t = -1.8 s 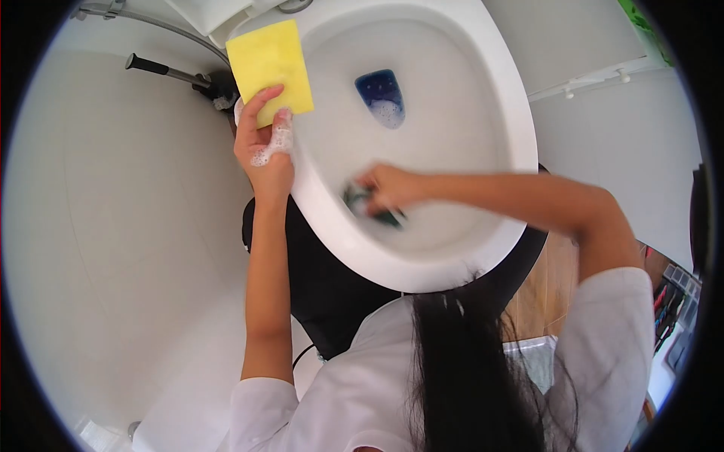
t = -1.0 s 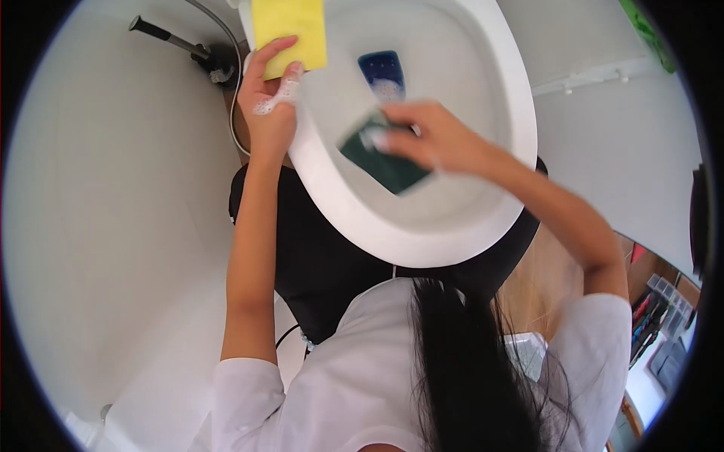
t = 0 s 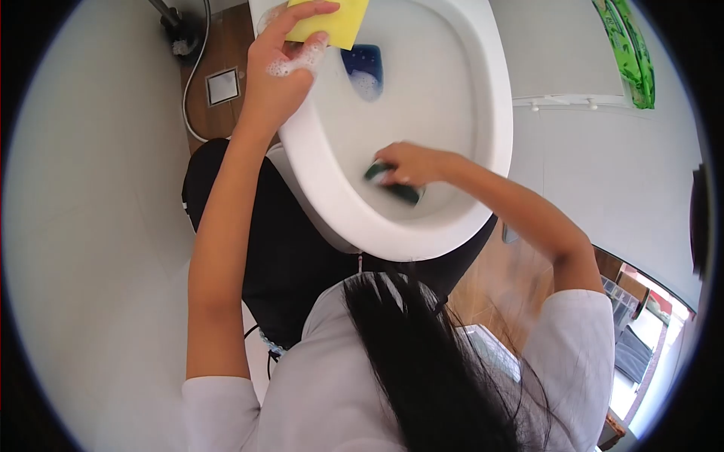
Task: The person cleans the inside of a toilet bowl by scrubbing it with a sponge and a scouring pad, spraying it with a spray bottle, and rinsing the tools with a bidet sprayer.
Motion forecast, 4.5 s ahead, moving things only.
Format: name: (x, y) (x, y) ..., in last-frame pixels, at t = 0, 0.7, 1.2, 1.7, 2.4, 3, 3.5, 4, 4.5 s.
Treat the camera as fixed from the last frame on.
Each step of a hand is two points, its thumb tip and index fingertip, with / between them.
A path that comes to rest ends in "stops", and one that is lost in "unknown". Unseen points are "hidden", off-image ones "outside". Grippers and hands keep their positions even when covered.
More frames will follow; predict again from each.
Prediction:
yellow sponge with green backing: (328, 17) (326, 31) (335, 32) (335, 25) (337, 2) outside outside outside outside
dark green scouring pad: (394, 183) (416, 202) (412, 184) (405, 198) (450, 44) (460, 79) (438, 34) (377, 5) (424, 14)
left hand: (328, 32)/(340, 6) (322, 33)/(337, 7) (328, 35)/(346, 8) (328, 37)/(339, 7) (324, 34)/(339, 8) (325, 32)/(337, 5) (326, 36)/(337, 10) (320, 37)/(331, 8) (312, 34)/(315, 6)
right hand: (387, 173)/(382, 167) (422, 192)/(404, 193) (406, 171)/(397, 164) (412, 185)/(401, 174) (447, 64)/(445, 62) (444, 71)/(455, 67) (425, 38)/(436, 29) (377, 22)/(378, 5) (403, 21)/(419, 9)

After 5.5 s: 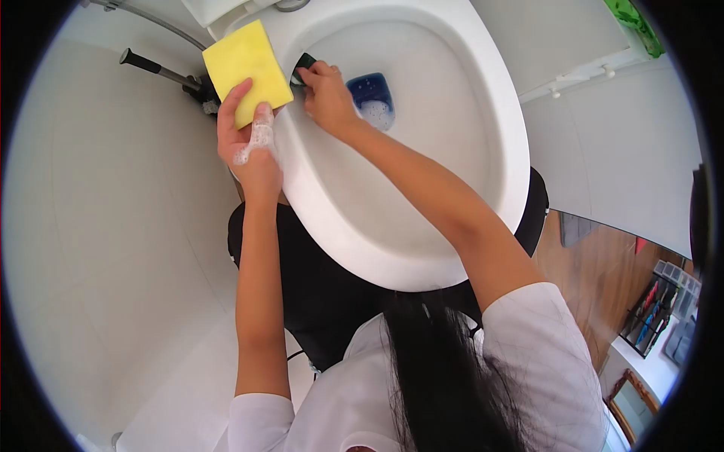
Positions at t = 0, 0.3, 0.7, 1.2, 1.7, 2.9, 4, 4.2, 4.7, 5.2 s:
yellow sponge with green backing: (248, 73) (251, 72) (248, 76) (242, 77) (246, 79) (252, 81) (313, 92) (359, 103) (335, 105) (325, 98)
dark green scouring pad: (304, 71) (311, 64) (314, 123) (316, 90) (312, 110) (304, 101) (339, 205) (386, 242) (461, 22) (438, 28)
left hand: (263, 103)/(251, 79) (265, 103)/(254, 79) (265, 104)/(249, 81) (259, 108)/(245, 84) (261, 114)/(242, 92) (263, 111)/(231, 90) (307, 114)/(300, 92) (342, 130)/(354, 108) (330, 130)/(336, 102) (326, 124)/(323, 96)
right hand: (313, 82)/(305, 68) (317, 72)/(312, 62) (313, 115)/(314, 116) (317, 98)/(319, 93) (319, 116)/(318, 109) (297, 91)/(301, 85) (336, 192)/(334, 182) (398, 237)/(391, 228) (458, 50)/(461, 47) (431, 50)/(429, 44)

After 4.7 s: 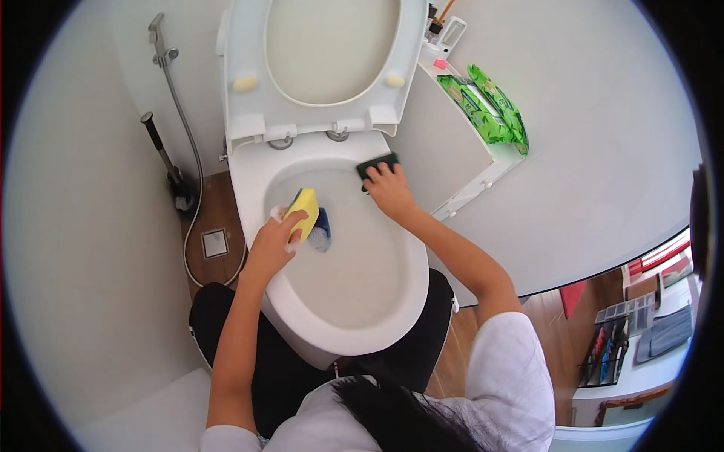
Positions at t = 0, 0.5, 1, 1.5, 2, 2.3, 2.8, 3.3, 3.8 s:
yellow sponge with green backing: (302, 215) (298, 210) (292, 206) (293, 206) (289, 209) (297, 234) (296, 230) (300, 225) (296, 222)
dark green scouring pad: (378, 168) (364, 173) (355, 164) (310, 140) (321, 147) (306, 186) (254, 175) (232, 165) (216, 183)
left hand: (297, 230)/(304, 213) (295, 226)/(297, 208) (292, 222)/(291, 204) (291, 224)/(290, 204) (279, 225)/(281, 208) (279, 243)/(286, 232) (282, 243)/(289, 230) (294, 250)/(298, 237) (295, 249)/(298, 236)
right hand: (374, 186)/(376, 185) (358, 187)/(358, 184) (354, 173)/(350, 164) (313, 144)/(313, 138) (310, 160)/(309, 152) (302, 179)/(300, 172) (260, 177)/(253, 166) (237, 179)/(231, 154) (222, 198)/(213, 178)

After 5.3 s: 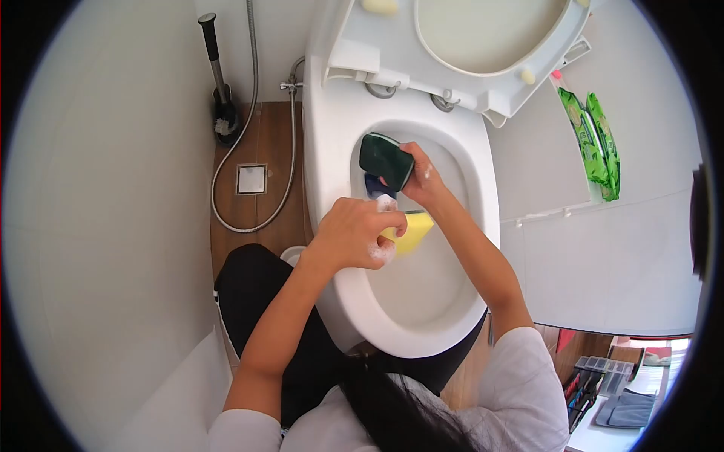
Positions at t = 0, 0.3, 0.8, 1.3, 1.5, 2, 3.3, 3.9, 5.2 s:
yellow sponge with green backing: (407, 231) (397, 176) (417, 145) (414, 163) (413, 162) (412, 167) (402, 162) (395, 148) (555, 167)
dark green scouring pad: (386, 162) (391, 218) (373, 246) (479, 231) (466, 297) (470, 209) (454, 191) (473, 182) (467, 215)
left hand: (378, 235)/(392, 230) (366, 198)/(381, 180) (398, 158)/(405, 135) (400, 175)/(411, 158) (399, 174)/(412, 158) (394, 178)/(410, 163) (389, 174)/(402, 158) (386, 155)/(394, 134) (543, 175)/(555, 164)
right hand: (401, 141)/(385, 146) (374, 205)/(363, 192) (374, 226)/(369, 238) (468, 270)/(474, 261) (470, 315)/(460, 295) (464, 241)/(462, 231) (436, 191)/(448, 183) (461, 208)/(460, 189) (494, 191)/(461, 175)

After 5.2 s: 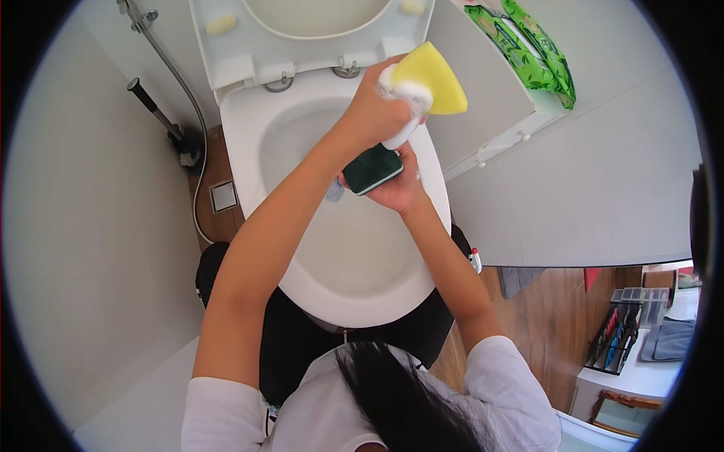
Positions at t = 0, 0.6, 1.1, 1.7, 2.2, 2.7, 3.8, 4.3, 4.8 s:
yellow sponge with green backing: (430, 81) (364, 75) (307, 124) (296, 119) (289, 118) (291, 121) (318, 193) (336, 213) (334, 207)
dark green scouring pad: (372, 169) (370, 156) (387, 192) (369, 179) (375, 258) (363, 254) (388, 260) (369, 282) (349, 275)
left hand: (415, 96)/(431, 78) (355, 95)/(364, 76) (310, 146)/(298, 112) (303, 134)/(290, 112) (299, 137)/(283, 110) (302, 133)/(289, 106) (319, 210)/(311, 173) (326, 236)/(327, 196) (327, 231)/(324, 187)
right hand: (394, 136)/(353, 132) (391, 128)/(351, 135) (383, 205)/(385, 202) (374, 189)/(372, 179) (370, 243)/(373, 239) (362, 250)/(361, 247) (384, 257)/(379, 253) (373, 272)/(365, 266) (340, 258)/(336, 255)

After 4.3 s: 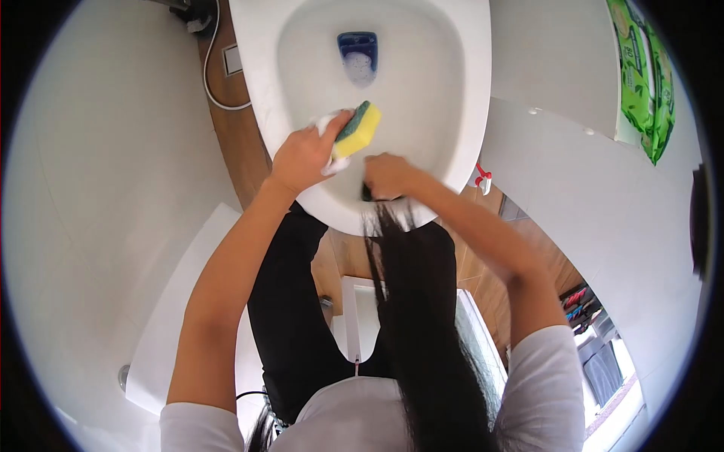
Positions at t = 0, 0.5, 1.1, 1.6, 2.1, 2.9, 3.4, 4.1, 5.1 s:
yellow sponge with green backing: (356, 130) (356, 123) (353, 118) (330, 105) (326, 102) (310, 96) (327, 102) (323, 104) (320, 103)
dark green scouring pad: (376, 191) (357, 181) (335, 168) (336, 171) (337, 174) (339, 184) (415, 80) (367, 132) (378, 188)
left hand: (341, 150)/(351, 111) (343, 145)/(348, 102) (342, 139)/(340, 94) (334, 127)/(317, 89) (336, 130)/(315, 87) (321, 125)/(303, 85) (333, 132)/(313, 88) (327, 133)/(299, 90) (324, 133)/(298, 89)
right hand: (382, 183)/(376, 173) (353, 160)/(349, 156) (350, 160)/(346, 160) (322, 129)/(325, 128) (329, 170)/(331, 166) (346, 180)/(344, 176) (419, 101)/(417, 97) (376, 144)/(377, 143) (387, 189)/(387, 180)

